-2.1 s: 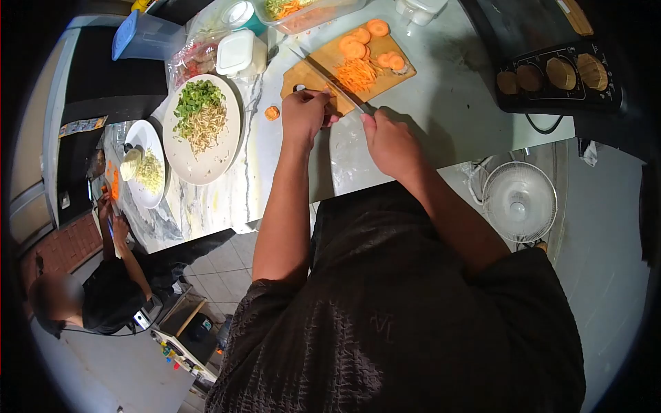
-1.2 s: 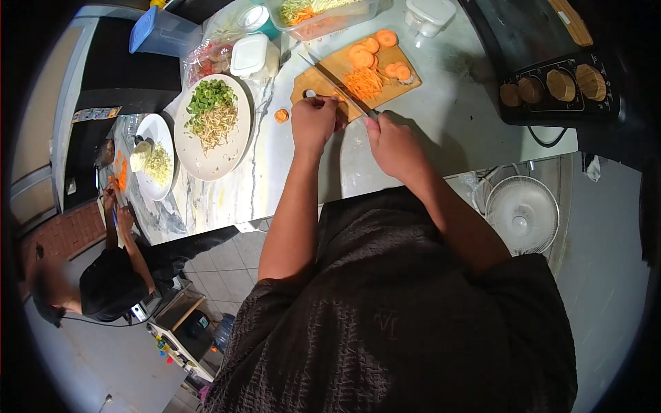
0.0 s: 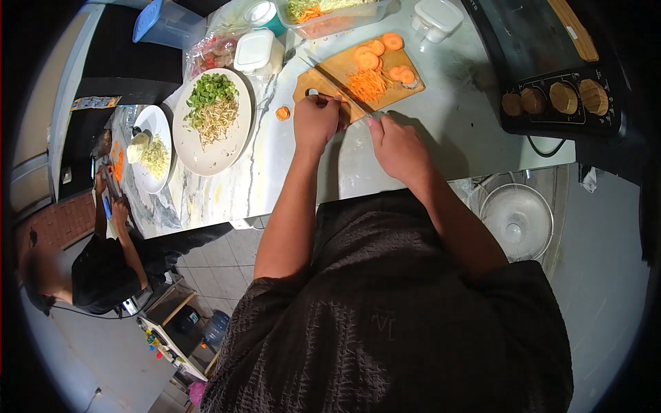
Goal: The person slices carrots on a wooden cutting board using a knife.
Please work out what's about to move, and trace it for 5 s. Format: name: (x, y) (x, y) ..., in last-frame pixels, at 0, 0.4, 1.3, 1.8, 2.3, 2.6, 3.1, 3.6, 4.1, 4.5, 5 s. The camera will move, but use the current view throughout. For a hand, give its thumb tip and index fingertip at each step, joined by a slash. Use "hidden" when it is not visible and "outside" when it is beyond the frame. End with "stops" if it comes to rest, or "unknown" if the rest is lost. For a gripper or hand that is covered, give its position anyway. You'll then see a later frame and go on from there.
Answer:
kitchen knife: (348, 92) (348, 88) (343, 89) (366, 102) (356, 94) (350, 92) (347, 95) stops
right hand: (372, 121)/(381, 130) (373, 117)/(382, 126) (370, 116)/(381, 127) (390, 134)/(401, 143) (385, 127)/(394, 141) (379, 125)/(388, 136) (370, 128)/(379, 137) stops

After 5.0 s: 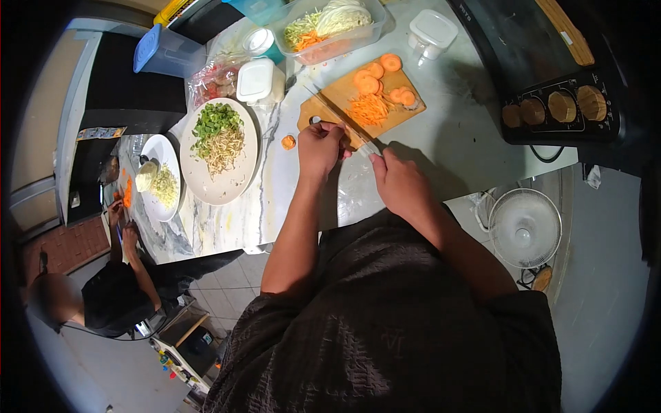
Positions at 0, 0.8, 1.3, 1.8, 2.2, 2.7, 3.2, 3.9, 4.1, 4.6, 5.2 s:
kitchen knife: (347, 121) (349, 121) (348, 119) (353, 117) (361, 128) (373, 128) (374, 133) (371, 125) (365, 119) (362, 114) (351, 121)
left hand: (342, 124)/(342, 133) (343, 123)/(343, 133) (342, 125)/(344, 135) (342, 122)/(342, 134) (342, 125)/(341, 136) (344, 113)/(321, 114) (370, 123)/(343, 112) (336, 98)/(333, 93) (319, 107)/(319, 110) (330, 113)/(329, 113) (343, 122)/(342, 135)
right hand: (374, 157)/(386, 164) (369, 154)/(386, 160) (366, 153)/(386, 159) (374, 152)/(391, 161) (385, 154)/(403, 154) (396, 153)/(413, 150) (391, 154)/(409, 152) (392, 149)/(405, 154) (389, 149)/(398, 161) (387, 147)/(397, 161) (375, 156)/(385, 167)

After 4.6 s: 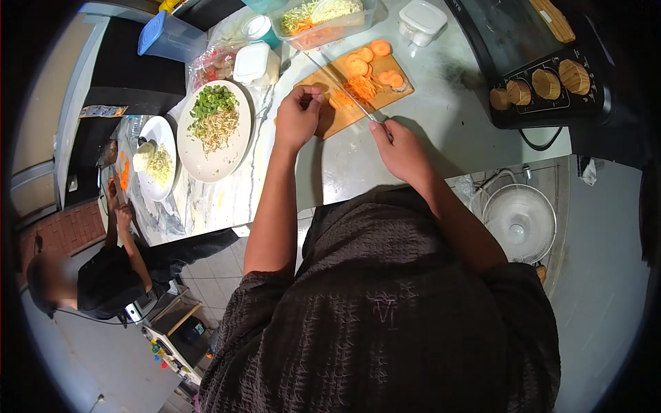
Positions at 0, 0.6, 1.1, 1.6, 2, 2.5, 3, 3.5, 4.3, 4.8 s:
kitchen knife: (350, 93) (340, 101) stops
left hand: (320, 93)/(319, 94) (332, 101)/(332, 113) stops
right hand: (373, 124)/(384, 139) (362, 133)/(373, 145) (361, 133)/(374, 146) (362, 130)/(374, 144) (361, 131)/(373, 145) (358, 135)/(371, 145) (351, 130)/(364, 145) (353, 131)/(368, 146) (364, 132)/(378, 147) (358, 132)/(372, 144)

